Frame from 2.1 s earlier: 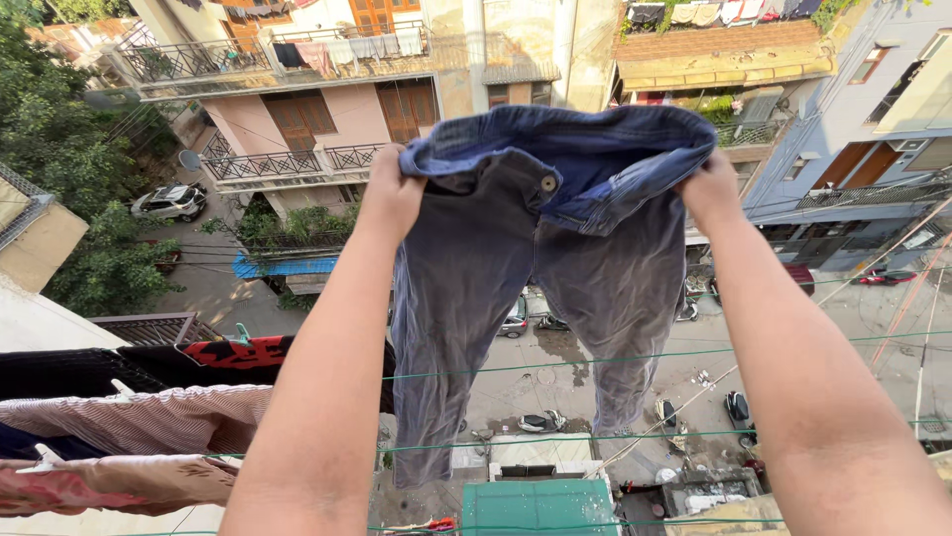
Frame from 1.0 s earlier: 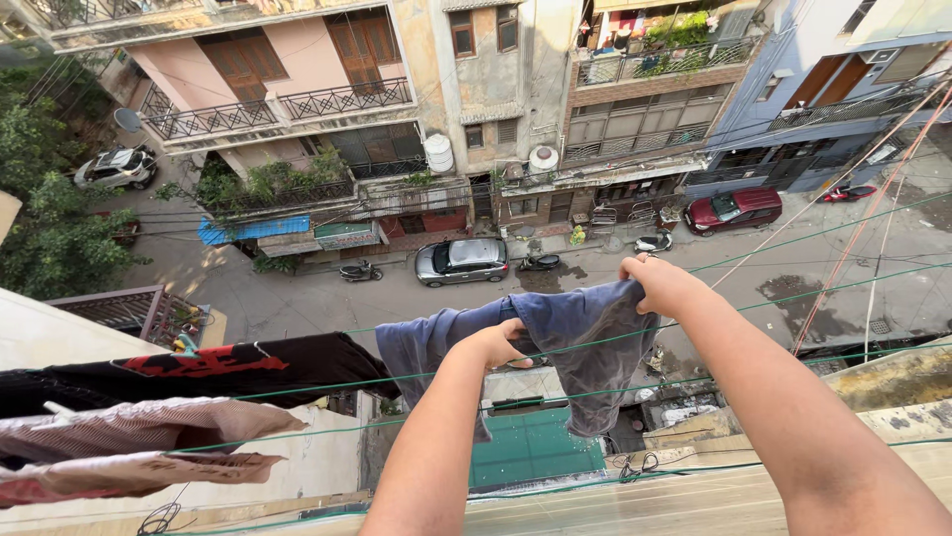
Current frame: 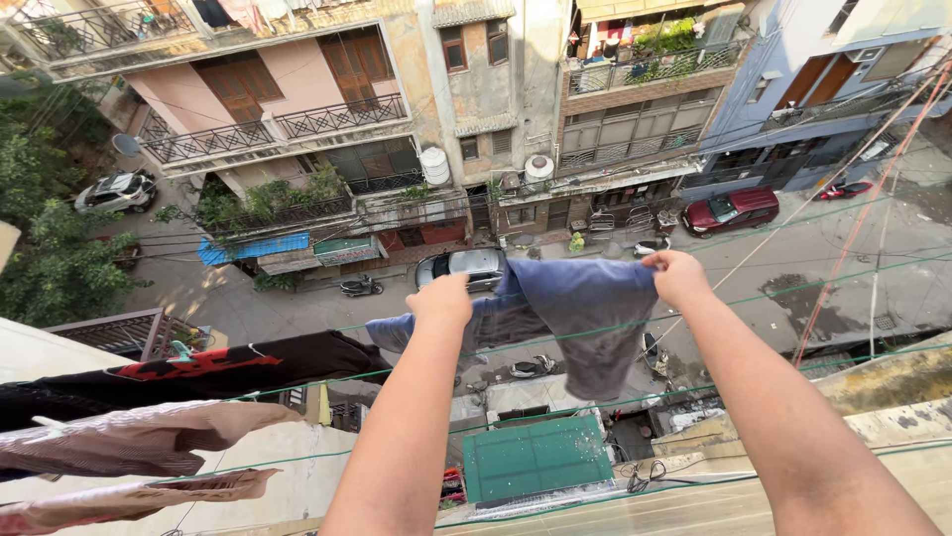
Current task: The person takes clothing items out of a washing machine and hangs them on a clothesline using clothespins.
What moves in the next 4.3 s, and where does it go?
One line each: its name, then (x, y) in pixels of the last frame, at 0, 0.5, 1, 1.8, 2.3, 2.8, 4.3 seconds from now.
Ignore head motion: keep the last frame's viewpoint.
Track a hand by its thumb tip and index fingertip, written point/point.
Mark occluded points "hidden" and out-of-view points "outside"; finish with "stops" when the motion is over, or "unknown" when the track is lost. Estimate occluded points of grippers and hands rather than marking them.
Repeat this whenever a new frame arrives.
blue-gray trousers: (535, 301) (515, 302) (516, 316) (525, 302) (560, 322) (554, 313) (489, 353)
left hand: (458, 296)/(463, 284) (417, 324)/(397, 319) (419, 337)/(424, 329) (442, 309)/(438, 282) (545, 300)/(543, 296) (503, 309)/(515, 294) outside
right hand: (647, 267)/(643, 257) (533, 358)/(530, 310) (504, 348)/(511, 333) (600, 311)/(583, 255) (682, 278)/(668, 270) (723, 278)/(704, 258) outside

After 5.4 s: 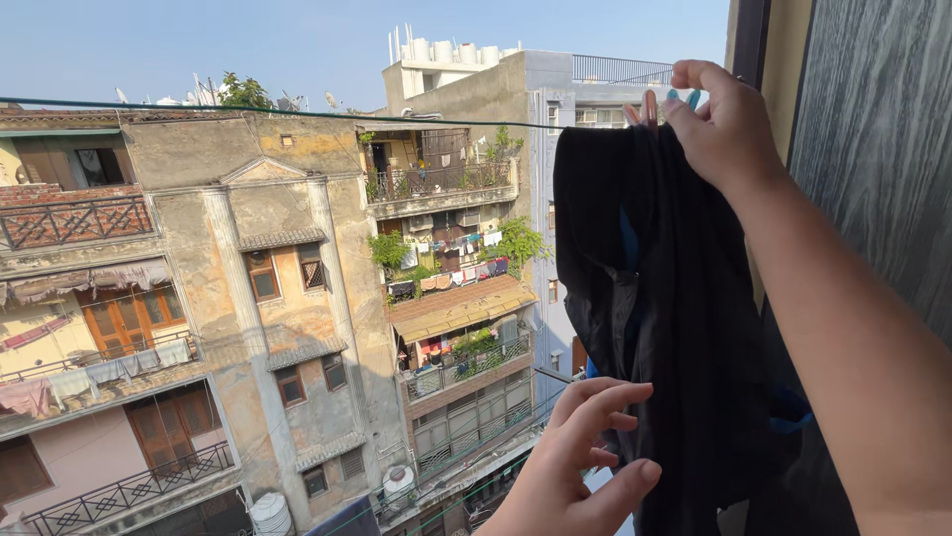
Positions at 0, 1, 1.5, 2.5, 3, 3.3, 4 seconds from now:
pink clothespin: (650, 109) (715, 304) outside outside outside outside outside
left hand: (656, 468)/(646, 396) outside/(515, 497) outside outside outside outside outside
right hand: (665, 105)/(672, 75) (770, 311)/(744, 290) outside outside outside outside outside

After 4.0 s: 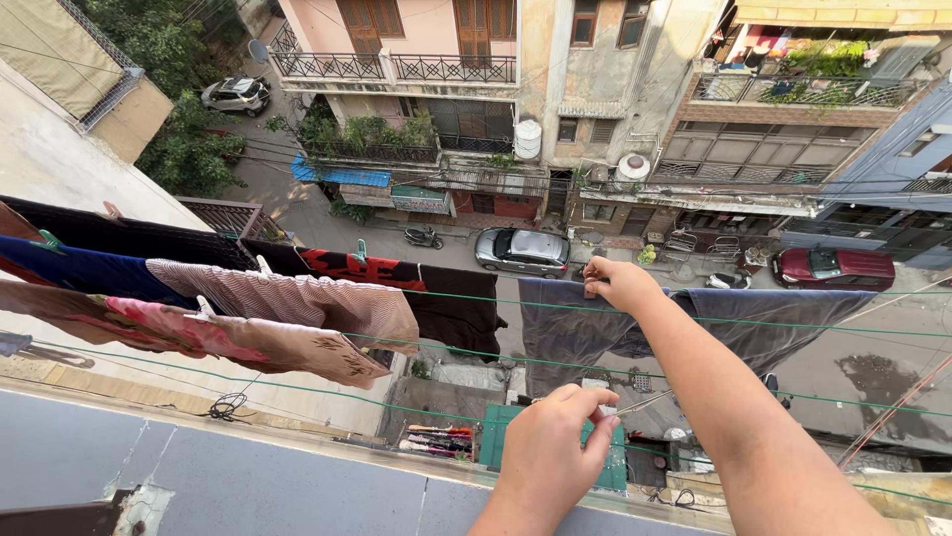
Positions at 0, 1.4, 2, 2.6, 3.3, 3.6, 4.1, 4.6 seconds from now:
pink clothespin: (591, 283) (571, 299) stops
pale pink pinstriped garment: (290, 302) (290, 302) (290, 302) (290, 302) (290, 302) (290, 302) (290, 302) (321, 310)
left hand: (614, 423)/(613, 404) (611, 502)/(620, 493) outside outside outside outside outside/(225, 530) (273, 485)/(280, 458)
right hand: (587, 287)/(588, 272) outside outside outside outside outside (347, 342)/(347, 330) (408, 304)/(400, 277)

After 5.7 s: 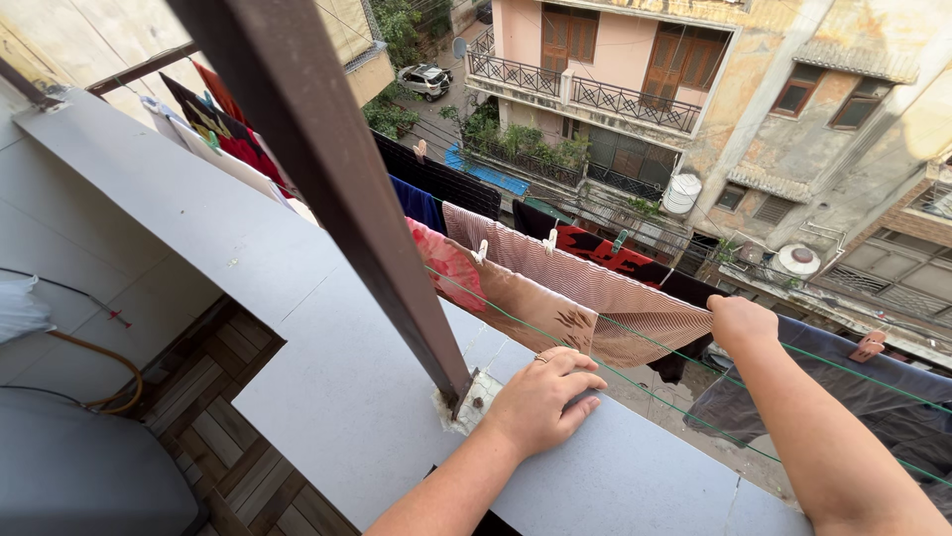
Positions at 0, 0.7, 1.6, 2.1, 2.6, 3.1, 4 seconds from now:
pale pink pinstriped garment: (580, 286) (583, 265) (583, 265) (583, 265) (583, 265) (583, 265) (627, 277)
left hand: (595, 403)/(597, 388) (455, 518)/(473, 499) (102, 482)/(127, 475) (176, 314)/(196, 314) (264, 222)/(274, 222) (387, 180)/(396, 181) (409, 199)/(418, 202)
right hand: (723, 321)/(712, 313) (642, 442)/(662, 420) (298, 423)/(338, 393) (382, 319)/(418, 301) (384, 264)/(409, 253) (490, 222)/(498, 213) (535, 255)/(534, 234)

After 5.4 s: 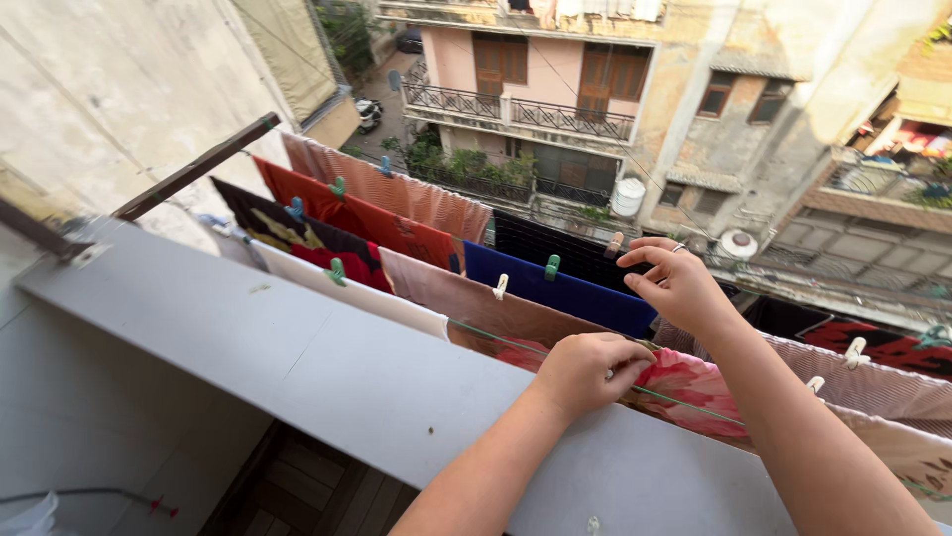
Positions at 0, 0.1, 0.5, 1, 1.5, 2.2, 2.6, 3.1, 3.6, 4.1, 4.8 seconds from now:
left hand: (641, 364)/(651, 356) (627, 398)/(634, 389) (314, 508)/(324, 502) outside outside outside outside outside outside outside outside
right hand: (633, 281)/(625, 267) (596, 293)/(584, 277) (340, 402)/(330, 390) outside outside outside outside outside outside outside outside

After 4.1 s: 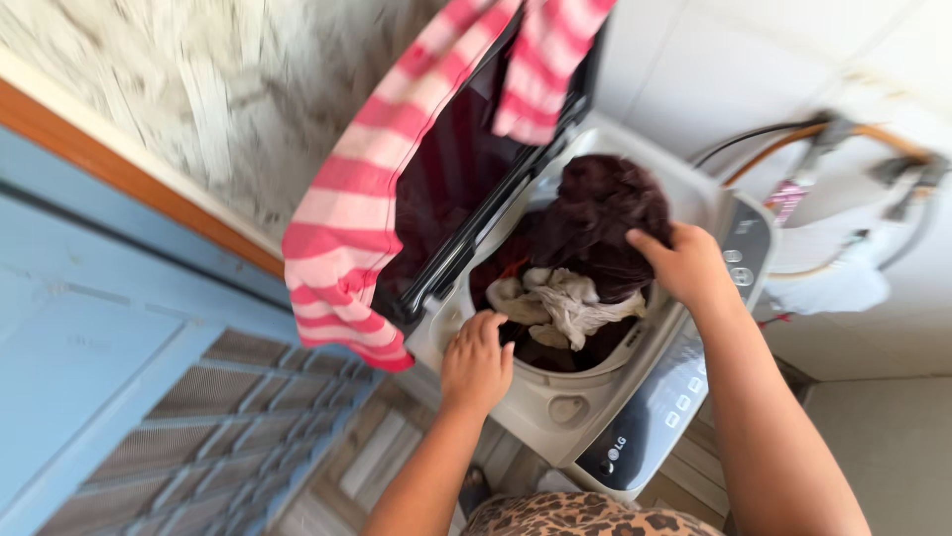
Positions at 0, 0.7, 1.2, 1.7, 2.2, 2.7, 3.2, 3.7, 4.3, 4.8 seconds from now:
dark maroon trousers: (598, 220) (707, 346) outside outside outside outside outside outside outside outside
cream cloth: (565, 305) (572, 349) (563, 337) (528, 326) stops
left hand: (511, 345)/(500, 317) (558, 382)/(561, 367) (543, 365)/(555, 338) (664, 402)/(672, 329) outside outside outside outside outside outside
right hand: (631, 236)/(646, 237) (790, 326)/(752, 311) outside outside outside outside outside outside outside outside

